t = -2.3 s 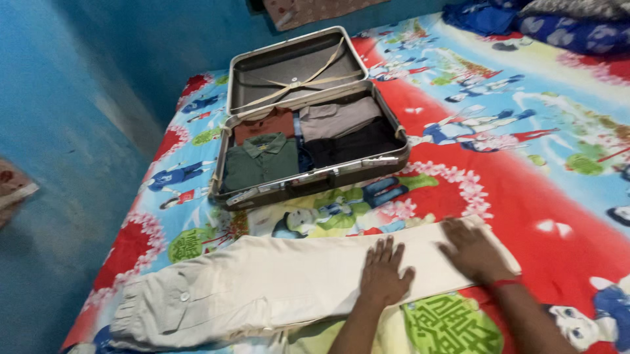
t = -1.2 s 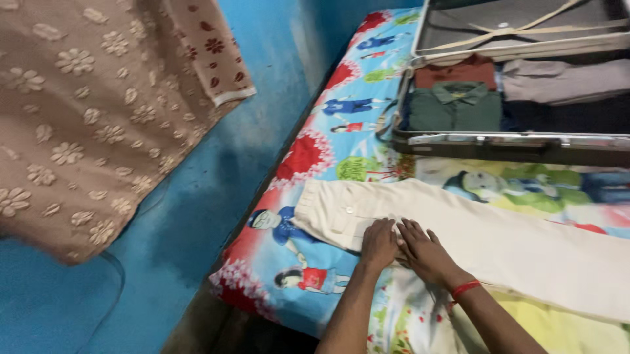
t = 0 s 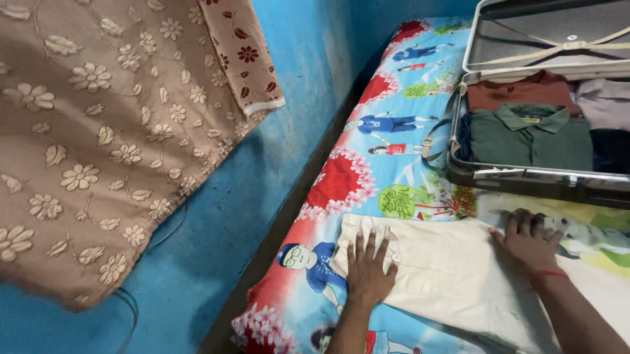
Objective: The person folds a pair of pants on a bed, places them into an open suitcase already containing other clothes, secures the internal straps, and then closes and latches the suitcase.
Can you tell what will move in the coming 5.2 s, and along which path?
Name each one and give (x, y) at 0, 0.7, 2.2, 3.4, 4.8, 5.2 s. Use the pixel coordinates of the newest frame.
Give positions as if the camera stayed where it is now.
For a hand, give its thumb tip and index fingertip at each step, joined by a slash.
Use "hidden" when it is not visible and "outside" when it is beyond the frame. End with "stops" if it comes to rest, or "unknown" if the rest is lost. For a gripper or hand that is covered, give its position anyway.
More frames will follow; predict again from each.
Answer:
cream cargo pants: (472, 280) (472, 280) (482, 287) (489, 293) stops
left hand: (395, 265)/(385, 238) (457, 267)/(453, 243) (492, 262)/(518, 259) (546, 328)/(542, 282) (555, 317)/(516, 269) (557, 319)/(519, 269)
right hand: (482, 239)/(499, 214) outside outside/(610, 315) (525, 305)/(542, 280) (544, 316)/(565, 284) outside

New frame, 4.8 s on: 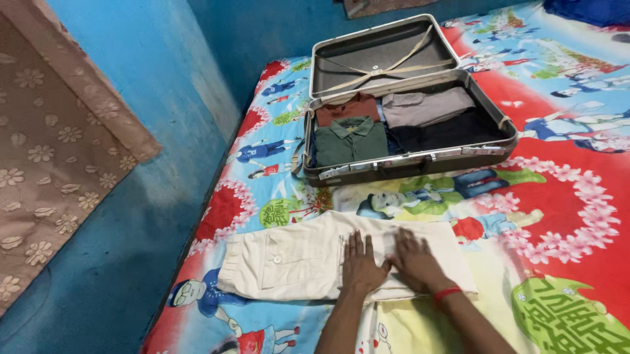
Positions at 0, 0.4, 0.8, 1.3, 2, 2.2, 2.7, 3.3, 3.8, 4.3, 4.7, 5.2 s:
cream cargo pants: (340, 258) (340, 258) (340, 258) (340, 258) (340, 258) (340, 258) (345, 250) (293, 239) (294, 250) (301, 251) (297, 244) (410, 224)
left hand: (391, 258)/(365, 234) (392, 259)/(367, 233) (440, 270)/(428, 242) (378, 268)/(367, 244) (371, 270)/(358, 245) (374, 269)/(361, 245) (366, 262)/(354, 248) (309, 267)/(302, 254) (252, 285)/(240, 283) (252, 261)/(241, 265) (251, 255)/(249, 258) (351, 247)/(353, 242)
right hand: (391, 261)/(398, 234) (435, 242)/(446, 222) (440, 243)/(446, 222) (443, 243)/(448, 223) (444, 245)/(453, 225) (462, 244)/(475, 236) (445, 216)/(440, 220) (261, 195)/(266, 196) (296, 231)/(297, 221) (338, 244)/(347, 254) (334, 230)/(334, 220) (456, 212)/(455, 204)

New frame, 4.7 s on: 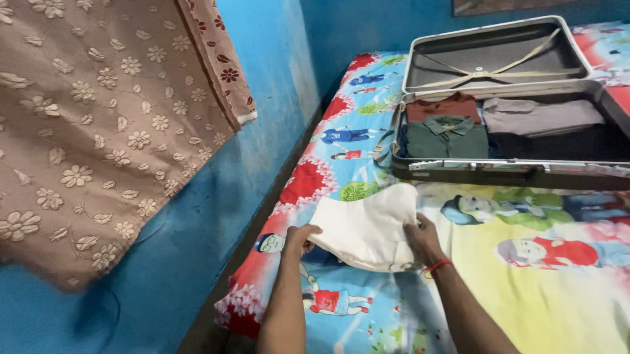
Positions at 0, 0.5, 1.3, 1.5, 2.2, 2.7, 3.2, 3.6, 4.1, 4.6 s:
cream cargo pants: (366, 229) (496, 235) (497, 253) (497, 253) (497, 253) (497, 253) (484, 255) (486, 251) (500, 239) (512, 250)
left hand: (320, 229)/(317, 232) (423, 244)/(424, 241) (470, 251)/(457, 223) (469, 249)/(456, 221) (493, 261)/(488, 241) (441, 263)/(427, 237) (425, 243)/(407, 241) (423, 237)/(412, 241) (438, 213)/(439, 217) (426, 248)/(434, 236)
right hand: (406, 225)/(407, 215) (553, 234)/(551, 226) (500, 240)/(511, 220) (539, 229)/(554, 216) (568, 274)/(568, 256) (529, 283)/(528, 262) (552, 264)/(560, 265) (548, 253)/(552, 261) (563, 236)/(561, 242) (608, 254)/(587, 251)

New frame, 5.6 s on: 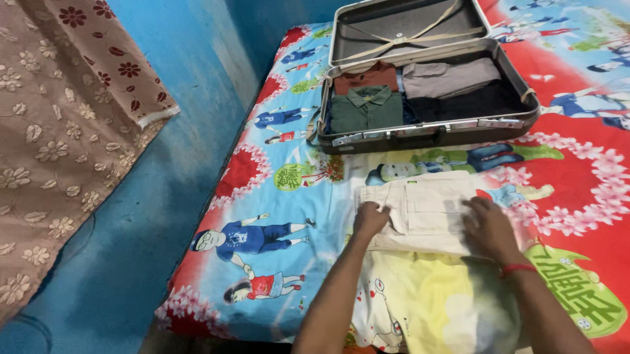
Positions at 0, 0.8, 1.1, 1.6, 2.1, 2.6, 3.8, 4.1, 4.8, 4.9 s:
left hand: (390, 207)/(379, 206) (398, 217)/(409, 207) (416, 225)/(412, 198) (417, 230)/(416, 202) (424, 230)/(418, 201) (424, 229)/(416, 200) (417, 221)/(406, 196) (409, 219)/(404, 197) stops
right hand: (465, 220)/(465, 205) (460, 225)/(456, 210) (431, 213)/(425, 197) (420, 201)/(426, 180) (433, 203)/(439, 182) (489, 229)/(510, 209) (431, 227)/(437, 209) (402, 211)/(405, 192) (445, 202)/(459, 185) (446, 210)/(463, 192)

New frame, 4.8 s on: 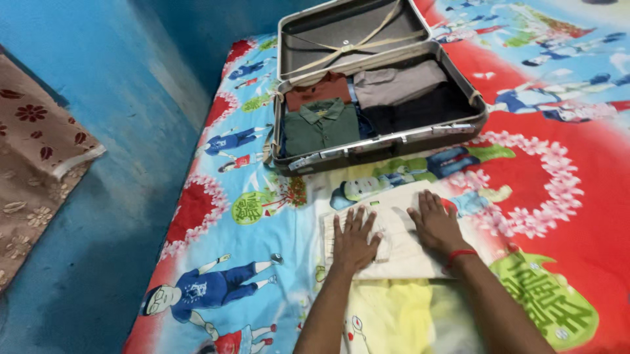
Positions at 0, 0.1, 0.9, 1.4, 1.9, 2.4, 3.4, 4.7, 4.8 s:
cream cargo pants: (394, 234) (394, 234) (394, 234) (392, 230) (394, 179) (402, 233) (395, 232) stops
left hand: (380, 235)/(372, 212) (380, 235)/(373, 212) (341, 231)/(337, 218) (335, 235)/(326, 239) (325, 188)/(323, 181) (322, 236)/(334, 234) (342, 262)/(335, 243) (380, 237)/(362, 214) (356, 235)/(341, 215)
right hand: (413, 213)/(424, 194) (416, 222)/(429, 201) (459, 288)/(471, 255) (439, 225)/(455, 225) (455, 166)/(450, 166) (470, 213)/(455, 211) (448, 232)/(458, 215) (394, 241)/(394, 220) (394, 242)/(395, 220)

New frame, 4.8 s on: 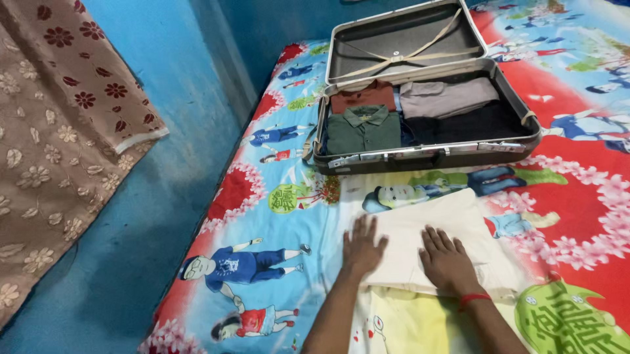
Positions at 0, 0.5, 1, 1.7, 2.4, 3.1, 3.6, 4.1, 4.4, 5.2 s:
cream cargo pants: (423, 244) (423, 244) (423, 244) (423, 244) (423, 244) (433, 246) (421, 245) (391, 186) (411, 150) (477, 76)
left hand: (386, 239)/(372, 218) (379, 239)/(366, 215) (380, 235)/(365, 216) (476, 261)/(468, 236) (472, 260)/(464, 237) (377, 241)/(363, 234) (366, 247)/(352, 245) (371, 218)/(393, 229) (382, 196)/(409, 189) (404, 111)/(406, 114)
right hand: (424, 251)/(427, 230) (380, 244)/(384, 220) (451, 220)/(461, 199) (459, 215)/(471, 195) (471, 204)/(481, 195) (482, 244)/(496, 241) (462, 227)/(461, 226) (395, 156)/(390, 153) (423, 116)/(415, 114) (530, 96)/(519, 90)

